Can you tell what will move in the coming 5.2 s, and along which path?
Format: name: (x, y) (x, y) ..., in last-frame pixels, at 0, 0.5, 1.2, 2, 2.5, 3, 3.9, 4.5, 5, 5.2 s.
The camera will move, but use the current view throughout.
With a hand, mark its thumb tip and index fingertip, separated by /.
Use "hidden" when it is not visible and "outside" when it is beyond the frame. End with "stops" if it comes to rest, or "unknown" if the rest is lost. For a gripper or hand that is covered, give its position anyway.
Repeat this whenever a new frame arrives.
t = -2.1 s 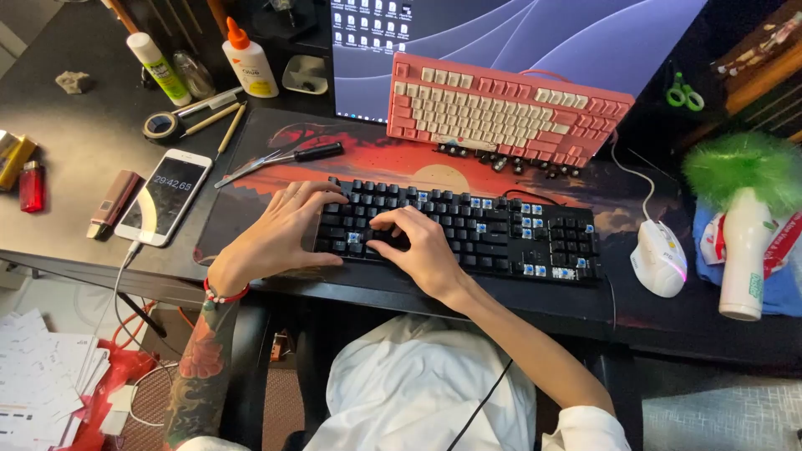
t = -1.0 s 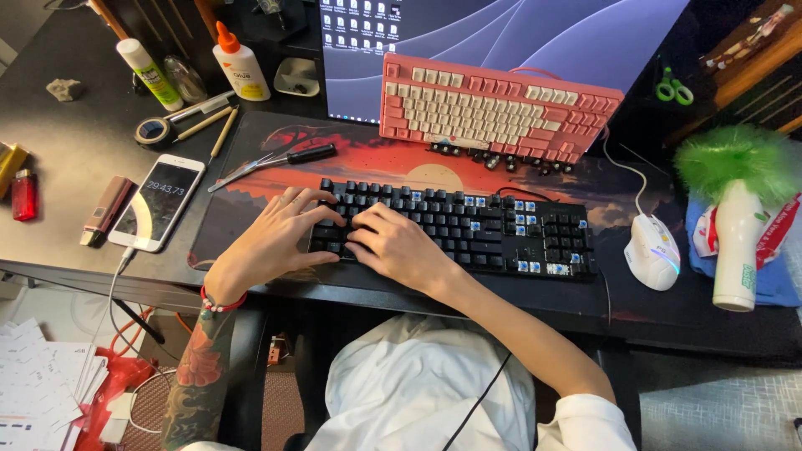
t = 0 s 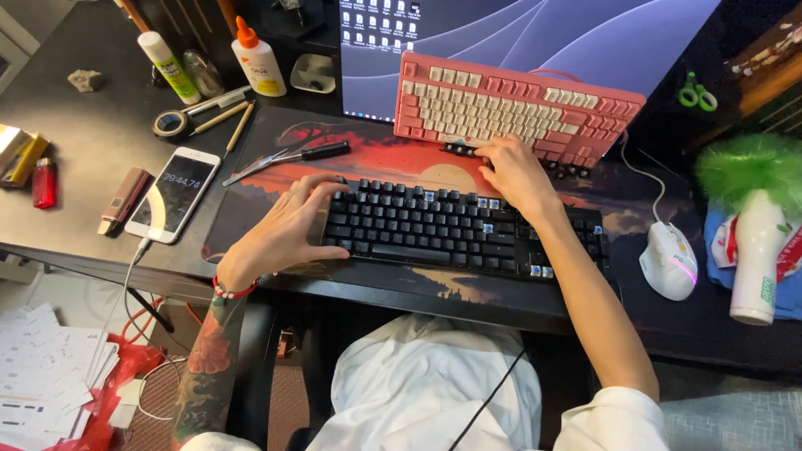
small black keycap: hidden (455, 174) (457, 181) (539, 212) (538, 207) (537, 211) (537, 207) (536, 207) hidden hidden
left hand: (351, 260)/(347, 191) (348, 271)/(344, 176) (342, 270)/(342, 172) stops
right hand: (484, 170)/(477, 158) (453, 184)/(449, 171) (458, 194)/(452, 174) (542, 220)/(544, 202) (542, 213)/(537, 203) (542, 214)/(537, 204) (542, 210)/(535, 197) (538, 213)/(533, 201) (510, 171)/(505, 164) (506, 172)/(504, 166)

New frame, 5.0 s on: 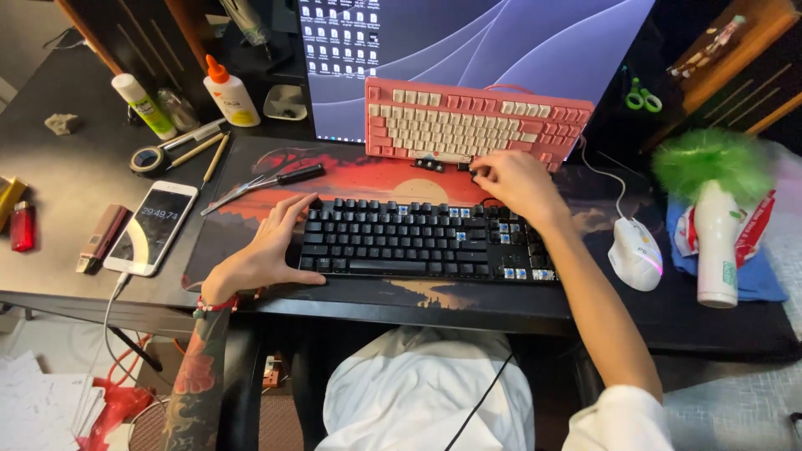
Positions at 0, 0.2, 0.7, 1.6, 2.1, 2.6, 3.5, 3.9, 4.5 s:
long black keycap: hidden hidden (474, 171) (485, 220) (527, 220) (551, 266) (545, 272) stops
right hand: (478, 181)/(473, 175) (476, 182)/(474, 177) (481, 181)/(477, 175) (496, 224)/(494, 206) (527, 232)/(529, 209) (558, 271)/(551, 262) (549, 280)/(549, 275) (546, 281)/(547, 279) (536, 197)/(535, 188)

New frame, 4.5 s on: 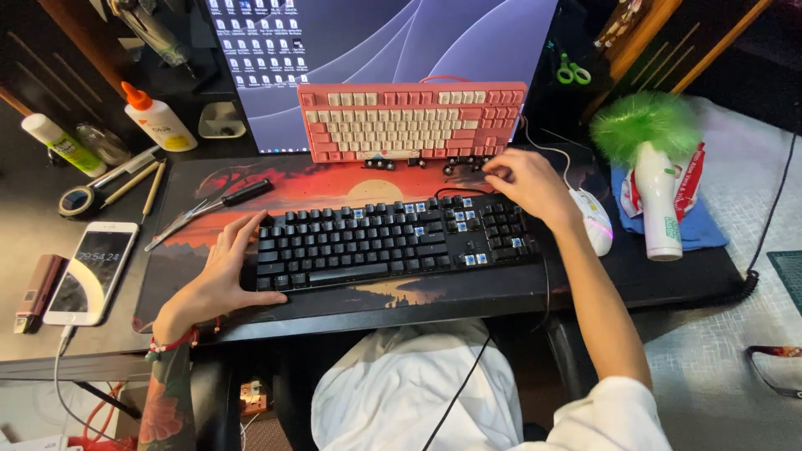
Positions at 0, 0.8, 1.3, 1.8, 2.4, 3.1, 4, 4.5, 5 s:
small black keycap: (484, 168) (483, 190) (486, 202) (513, 207) (536, 222) (532, 231) (534, 228) (536, 224) (542, 227)
left hand: (284, 305)/(266, 215) (284, 307)/(267, 215) (285, 307)/(268, 215) (284, 306)/(268, 215) (283, 306)/(267, 215) (322, 289)/(305, 204) (477, 237)/(488, 218) (510, 236)/(508, 219) (535, 220)/(522, 220)
right hand: (487, 181)/(485, 172) (485, 200)/(483, 180) (484, 216)/(487, 193) (513, 220)/(519, 201) (538, 233)/(538, 216) (535, 244)/(531, 225) (538, 240)/(534, 221) (539, 235)/(540, 216) (541, 237)/(544, 217)

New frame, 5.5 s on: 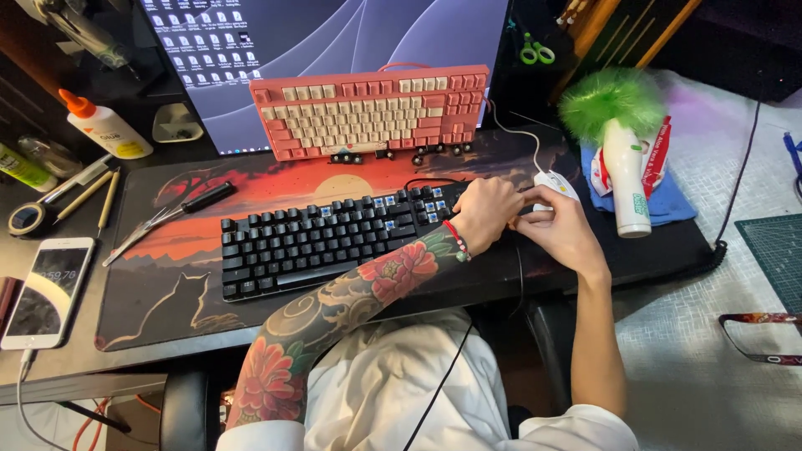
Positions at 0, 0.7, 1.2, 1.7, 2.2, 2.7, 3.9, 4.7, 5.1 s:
small black keycap: (518, 210) (490, 216) (490, 219) (494, 219) (492, 223) (486, 226) hidden hidden hidden
small black keycap: hidden hidden hidden hidden hidden hidden (405, 179) (375, 221) (373, 227)
left hand: (508, 203)/(499, 212) (455, 207)/(450, 194) (458, 221)/(451, 205) (485, 223)/(479, 213) (492, 233)/(482, 217) (484, 230)/(482, 221) (373, 272)/(382, 265) (375, 234)/(379, 202) (372, 234)/(379, 204)
right hand: (513, 224)/(517, 204) (495, 221)/(491, 207) (492, 223)/(492, 220) (493, 227)/(493, 209) (498, 227)/(496, 217) (492, 229)/(496, 222) (417, 178)/(405, 175) (387, 220)/(377, 234) (387, 229)/(374, 210)

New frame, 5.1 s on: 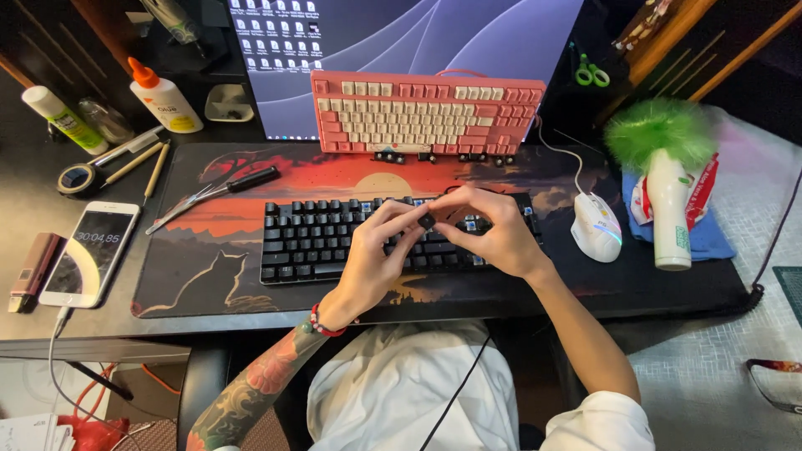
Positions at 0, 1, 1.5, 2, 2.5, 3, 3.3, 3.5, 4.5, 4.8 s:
small black keycap: (427, 222) (492, 254) stops
small black keycap: hidden hidden hidden (396, 155) (418, 202) (434, 244) (427, 238) (420, 224) (419, 218) (429, 228)
left hand: (418, 230)/(431, 201) (433, 258)/(440, 249) (431, 258)/(438, 251) (431, 261)/(440, 252) (399, 227)/(394, 199) (429, 253)/(435, 230) (425, 242)/(429, 224) (420, 235)/(416, 213) (394, 227)/(410, 217) (421, 237)/(430, 225)
right hand: (436, 226)/(427, 206) (497, 261)/(495, 252) (495, 264)/(498, 257) (400, 166)/(396, 152) (418, 206)/(410, 190) (433, 253)/(437, 235) (427, 247)/(426, 229) (427, 229)/(422, 220) (433, 224)/(424, 211) (425, 236)/(432, 222)

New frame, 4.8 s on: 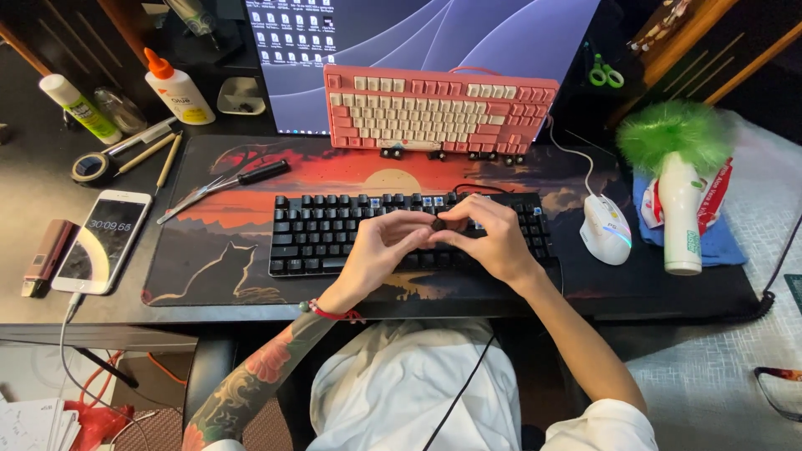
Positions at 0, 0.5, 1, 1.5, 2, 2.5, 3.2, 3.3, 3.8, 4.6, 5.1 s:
small black keycap: (397, 153) (397, 153) (397, 153) (397, 153) (396, 152) (418, 199) (402, 186) (396, 187) (430, 190) (432, 187) (445, 168)
left hand: (429, 233)/(438, 221) (425, 224)/(431, 207) (409, 229)/(428, 223) (407, 228)/(430, 223) (388, 200)/(398, 189) (415, 204)/(422, 183) (339, 179)/(357, 162) (330, 182)/(351, 170) (348, 201)/(364, 194) (364, 194)/(381, 194) (401, 186)/(409, 185)
right hand: (433, 232)/(440, 218) (443, 228)/(435, 216) (441, 223)/(446, 221) (430, 190)/(431, 194) (400, 156)/(398, 154) (424, 194)/(415, 194) (407, 192)/(402, 177) (402, 191)/(396, 177) (436, 195)/(430, 187) (436, 192)/(432, 181) (452, 172)/(445, 162)

